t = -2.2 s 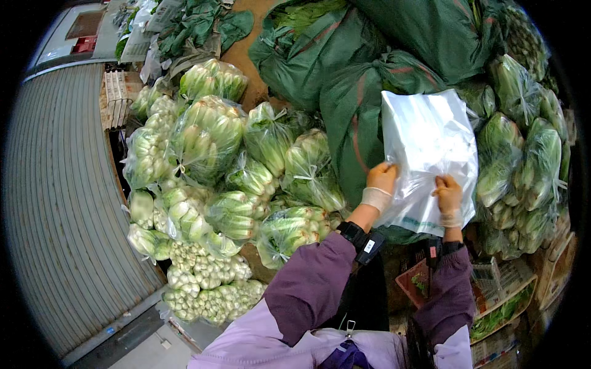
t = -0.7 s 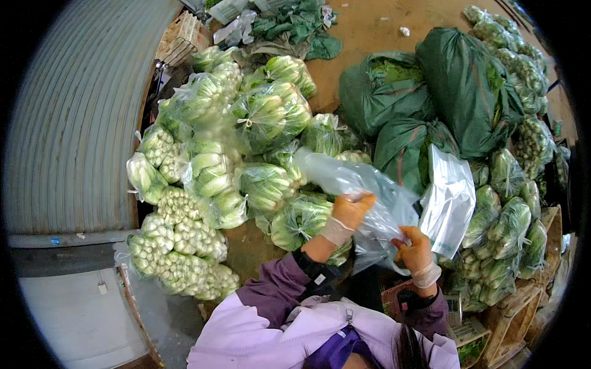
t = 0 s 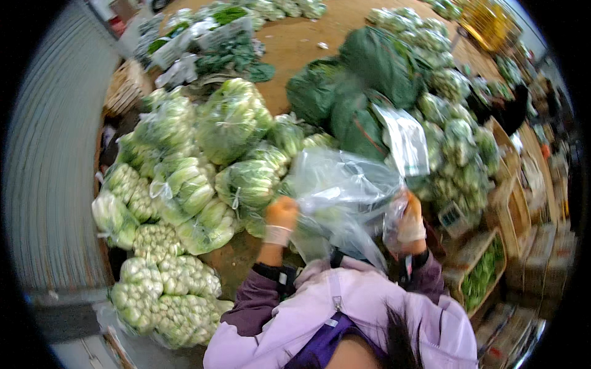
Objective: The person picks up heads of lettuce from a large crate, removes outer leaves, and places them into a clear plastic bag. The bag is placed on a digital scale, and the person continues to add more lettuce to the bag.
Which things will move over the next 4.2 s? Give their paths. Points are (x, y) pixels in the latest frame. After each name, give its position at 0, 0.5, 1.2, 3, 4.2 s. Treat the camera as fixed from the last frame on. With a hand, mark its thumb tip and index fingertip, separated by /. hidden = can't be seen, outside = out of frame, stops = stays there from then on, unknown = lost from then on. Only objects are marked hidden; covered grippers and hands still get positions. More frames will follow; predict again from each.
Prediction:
clear plastic bag: (340, 196) (320, 208) (320, 216) (446, 267) (425, 256)
left hand: (292, 204)/(289, 206) (224, 190)/(223, 192) (253, 214)/(253, 213) (413, 230)/(410, 230) (416, 215)/(418, 204)
right hand: (412, 190)/(402, 191) (415, 221)/(421, 221) (411, 208)/(406, 209) (465, 315)/(469, 311) (418, 287)/(417, 288)

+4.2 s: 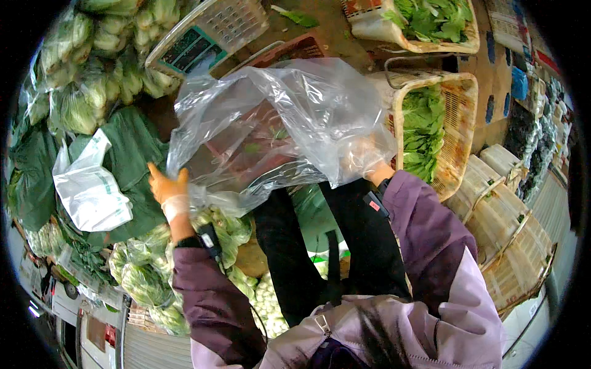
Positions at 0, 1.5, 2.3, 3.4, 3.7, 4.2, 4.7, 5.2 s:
clear plastic bag: (277, 129) (277, 102) (273, 88) (266, 82) (265, 81) (274, 90) (266, 94) (274, 95)
left hand: (178, 172)/(156, 168) (216, 109)/(198, 110) (233, 102)/(224, 95) (248, 118)/(234, 106) (248, 93)/(232, 84) (297, 143)/(285, 122) (300, 147)/(300, 136) (291, 138)/(290, 137)
right hand: (341, 153)/(341, 148) (332, 109)/(338, 105) (302, 97)/(302, 92) (301, 71)/(283, 64) (296, 105)/(288, 102) (325, 173)/(321, 172) (311, 128)/(297, 117) (306, 130)/(301, 115)

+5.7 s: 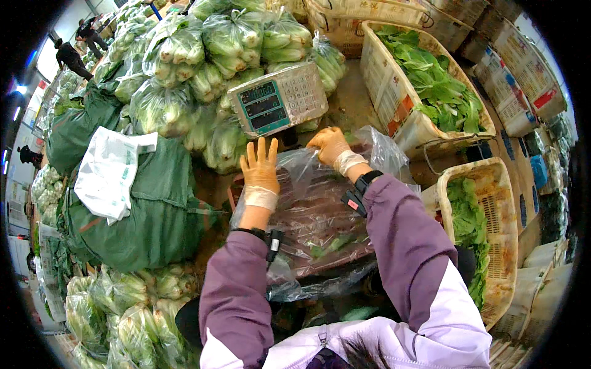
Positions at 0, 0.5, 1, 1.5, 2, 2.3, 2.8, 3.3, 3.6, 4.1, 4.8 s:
clear plastic bag: (319, 217) (319, 212) (351, 172) stops
bunch of lettuce heads: hidden hidden hidden hidden (463, 230) (463, 230) (437, 218) (442, 220) (437, 220) (439, 217) (474, 221)
left hand: (270, 172)/(276, 147) (266, 161)/(266, 166) (260, 168)/(261, 154) (241, 229)/(228, 216) (381, 280)/(382, 270) (460, 224)/(458, 217) (427, 195)/(415, 191) (438, 203)/(417, 192) (432, 205)/(413, 191) (428, 198)/(418, 195) (457, 194)/(451, 197)
right hand: (318, 150)/(309, 145) (303, 140)/(296, 131) (306, 163)/(301, 141) (339, 281)/(337, 258) (467, 309)/(468, 298) (438, 267)/(432, 265) (423, 249)/(418, 248) (428, 239)/(420, 246) (426, 243)/(417, 240) (423, 243)/(419, 238) (468, 248)/(460, 233)

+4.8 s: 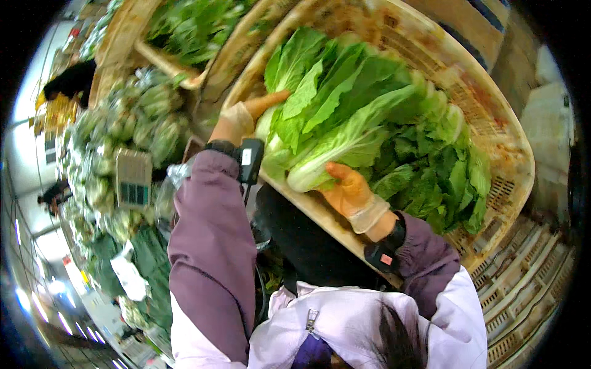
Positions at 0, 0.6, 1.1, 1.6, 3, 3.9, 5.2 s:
clear plastic bag: (171, 189) (171, 189) (171, 189) (200, 234) (215, 206) stops
bunch of lettuce heads: (319, 120) (186, 244) (201, 219) (208, 230) (163, 237) stops
left hand: (280, 102)/(291, 105) (178, 239)/(186, 220) (204, 220)/(202, 209) (216, 228)/(208, 211) (199, 194)/(212, 194) (354, 59)/(321, 42) (346, 54)/(334, 37)
right hand: (326, 170)/(311, 150) (236, 267)/(228, 258) (227, 244)/(233, 248) (224, 181)/(228, 176) (399, 81)/(401, 80) (369, 59)/(383, 72) (385, 57)/(382, 42)

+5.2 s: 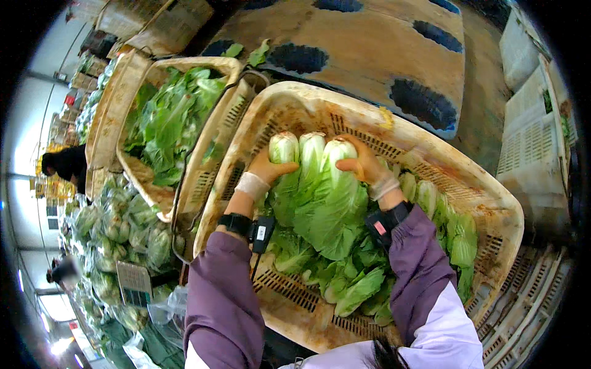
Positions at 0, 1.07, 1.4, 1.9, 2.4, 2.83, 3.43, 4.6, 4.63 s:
bunch of lettuce heads: (319, 189) (226, 356) (222, 315) (219, 311) (212, 315) stops
bunch of lettuce heads: (416, 196) (416, 196) (416, 196) (416, 196) (416, 196) (389, 201) (382, 209) outside outside
left hand: (292, 169)/(281, 147) (207, 339)/(205, 331) (216, 292)/(208, 273) (244, 319)/(220, 299) (233, 322)/(212, 303) (248, 312)/(259, 295) (379, 181)/(357, 158) unknown
right hand: (330, 168)/(327, 144) (229, 334)/(223, 338) (238, 301)/(236, 298) (213, 297)/(222, 290) (198, 339)/(198, 331) (428, 189)/(435, 191) (412, 198)/(434, 196) unknown

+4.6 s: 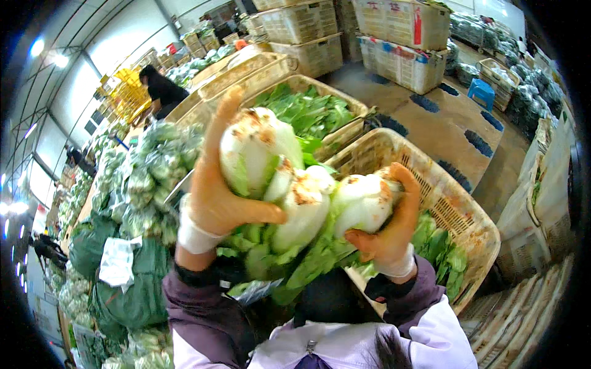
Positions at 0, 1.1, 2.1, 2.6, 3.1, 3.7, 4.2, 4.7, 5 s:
bunch of lettuce heads: (297, 205) (286, 291) (282, 284) (292, 291) (280, 289) (289, 287) (282, 298) (203, 286) (236, 256)
left hand: (292, 215)/(238, 98) (289, 247)/(302, 242) (285, 265)/(285, 240) (290, 282)/(287, 250) (272, 248)/(287, 260) (283, 277)/(290, 261) (272, 293)/(287, 269) (183, 275)/(192, 263) (231, 242)/(236, 235)
right hand: (350, 230)/(395, 170) (314, 255)/(304, 255) (296, 276)/(297, 266) (299, 253)/(304, 245) (291, 259)/(292, 257) (315, 124)/(321, 121) (342, 314)/(351, 294) (232, 275)/(234, 268) (268, 260)/(271, 259)

